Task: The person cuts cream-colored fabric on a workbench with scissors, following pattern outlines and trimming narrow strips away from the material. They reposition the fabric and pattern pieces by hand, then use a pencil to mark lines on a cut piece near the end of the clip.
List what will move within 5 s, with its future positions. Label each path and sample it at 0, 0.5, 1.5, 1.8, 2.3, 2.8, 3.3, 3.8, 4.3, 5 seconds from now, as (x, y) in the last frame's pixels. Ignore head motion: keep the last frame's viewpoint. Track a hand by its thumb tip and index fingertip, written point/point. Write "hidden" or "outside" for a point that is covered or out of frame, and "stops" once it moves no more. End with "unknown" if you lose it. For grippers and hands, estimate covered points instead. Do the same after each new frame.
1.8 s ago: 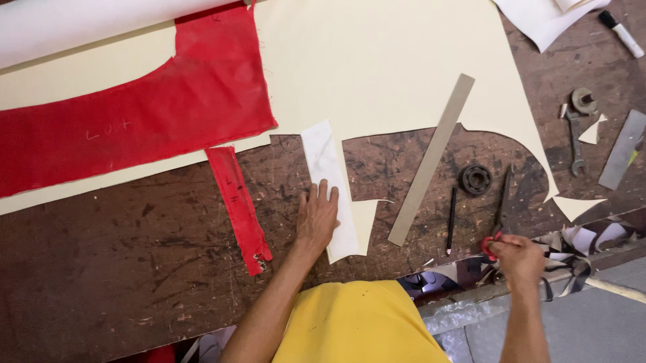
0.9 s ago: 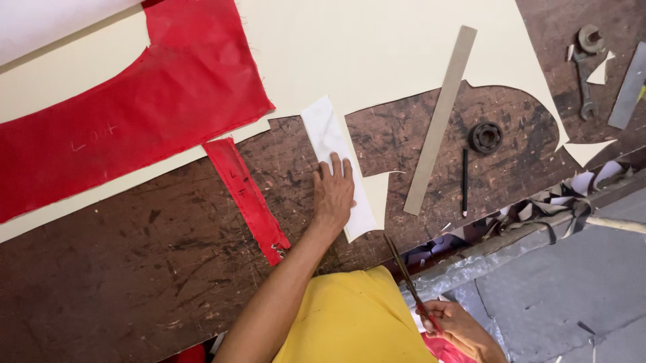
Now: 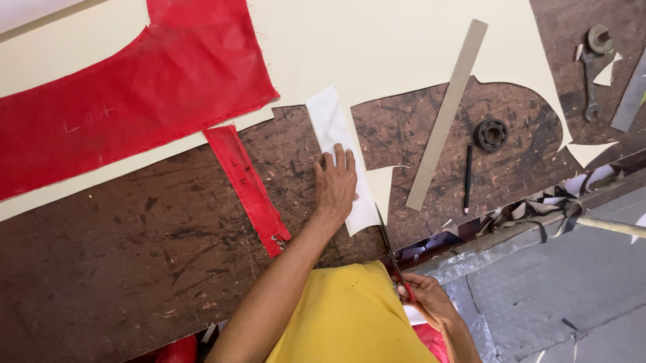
red-handled scissors: (393, 259) (391, 258) (388, 243) (387, 237) (384, 226) (382, 216) (379, 206) (376, 198) (373, 191) (371, 180)
right hand: (400, 286)/(394, 278) (399, 287)/(394, 278) (393, 268)/(389, 260) (391, 264)/(388, 258) (388, 255)/(386, 249) (386, 245)/(385, 239) (384, 237)/(384, 232) (381, 229)/(379, 224) (378, 221)/(377, 216) (375, 209)/(374, 205)

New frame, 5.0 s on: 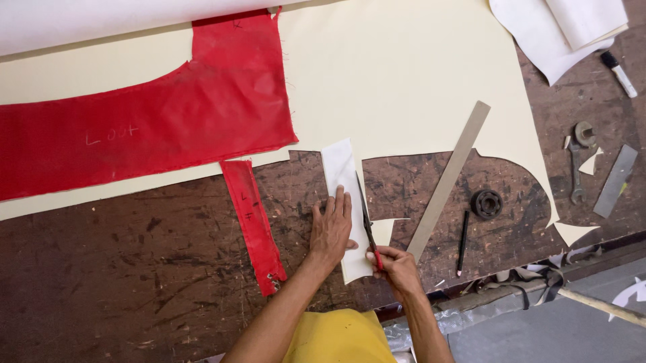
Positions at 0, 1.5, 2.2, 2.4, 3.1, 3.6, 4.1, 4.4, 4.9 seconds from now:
red-handled scissors: (368, 226) (364, 219) (362, 205) (361, 206) (360, 198) (365, 197) (372, 198) (364, 206) (403, 210)
left hand: (355, 249)/(345, 193) (338, 185)/(341, 154) (340, 189)/(341, 156) (340, 190)/(341, 156) (342, 191)/(342, 156) (343, 186)/(344, 155) (346, 179)/(348, 160) (338, 187)/(341, 162) (355, 205)/(346, 171)
right hand: (369, 255)/(368, 251) (363, 245)/(365, 244) (359, 233)/(360, 232) (360, 232)/(360, 233) (359, 225)/(360, 225) (363, 223)/(363, 223) (371, 225)/(370, 223) (365, 236)/(363, 232) (420, 234)/(414, 232)

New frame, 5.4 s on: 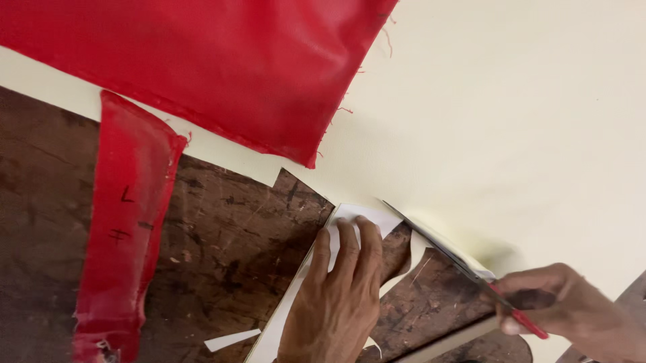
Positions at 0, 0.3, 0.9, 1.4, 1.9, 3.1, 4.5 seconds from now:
red-handled scissors: (470, 273) (486, 261) (504, 251) (519, 244) (505, 241) (435, 200) outside
left hand: (357, 285)/(353, 236) (363, 290)/(348, 253) (359, 294)/(346, 262) (358, 296)/(345, 268) (358, 291)/(349, 259) (333, 267)/(355, 204) (308, 211)/(342, 190)
right hand: (503, 321)/(495, 303) (536, 312)/(518, 288) (560, 289)/(537, 270) (573, 284)/(558, 264) (555, 284)/(539, 263) (480, 242)/(473, 227) outside

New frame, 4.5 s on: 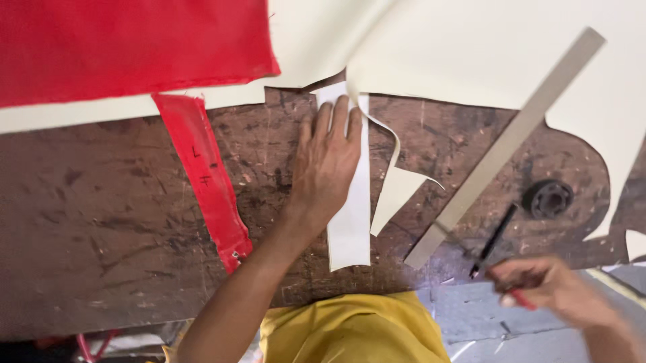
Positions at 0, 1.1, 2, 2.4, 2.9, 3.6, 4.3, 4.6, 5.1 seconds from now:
red-handled scissors: (479, 264) (362, 306) (359, 293) (363, 291) (368, 294) (369, 294) (371, 292) (372, 287) (366, 284)
left hand: (336, 138)/(351, 105) (347, 238)/(350, 179) (349, 240)/(353, 181) (352, 243)/(355, 182) (356, 246)/(357, 184) (357, 249)/(358, 187) (358, 251)/(359, 189) (358, 253)/(356, 188) (353, 252)/(350, 188)
right hand: (509, 299)/(497, 276) (365, 345)/(362, 332) (361, 330)/(358, 317) (365, 328)/(363, 317) (368, 331)/(365, 320) (366, 335)/(367, 318) (370, 329)/(369, 314) (367, 324)/(370, 308) (363, 322)/(365, 308)

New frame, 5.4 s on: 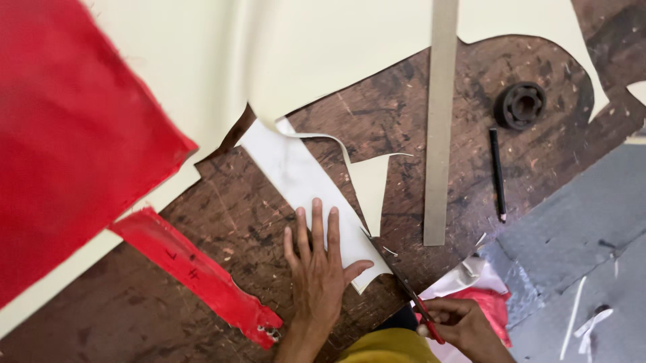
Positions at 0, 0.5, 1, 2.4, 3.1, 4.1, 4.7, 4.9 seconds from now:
red-handled scissors: (403, 283) (384, 285) (371, 278) (359, 264) (358, 261) (354, 256) (447, 284) (493, 266)
left hand: (375, 267)/(331, 211) (364, 270)/(321, 215) (358, 271)/(315, 216) (356, 271)/(311, 217) (355, 271)/(311, 217) (354, 272)/(310, 218) (368, 261)/(329, 208) (378, 252)/(340, 196)
right hand: (421, 330)/(421, 311) (397, 328)/(400, 312) (384, 323)/(389, 308) (371, 310)/(375, 296) (369, 307)/(373, 292) (364, 301)/(368, 287) (476, 324)/(466, 305) (540, 295)/(530, 289)

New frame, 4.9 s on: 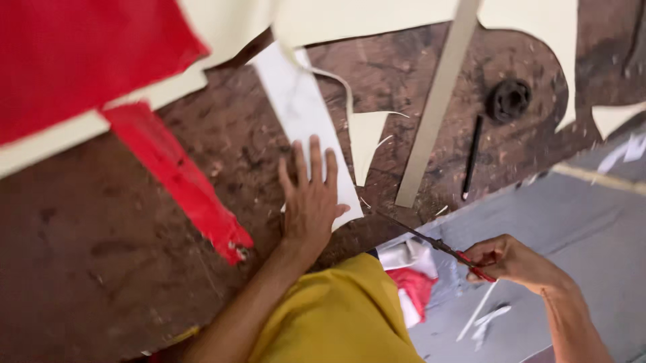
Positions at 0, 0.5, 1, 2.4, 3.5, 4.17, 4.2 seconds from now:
red-handled scissors: (440, 245) (429, 184) (418, 173) (414, 173) stops
left hand: (349, 209)/(328, 149) (351, 190)/(334, 129) (346, 185)/(330, 126) (344, 180)/(334, 126) stops
right hand: (471, 274)/(465, 269) (473, 193)/(462, 191) (462, 174)/(451, 173) (452, 176)/(442, 171) (449, 176)/(440, 168) stops

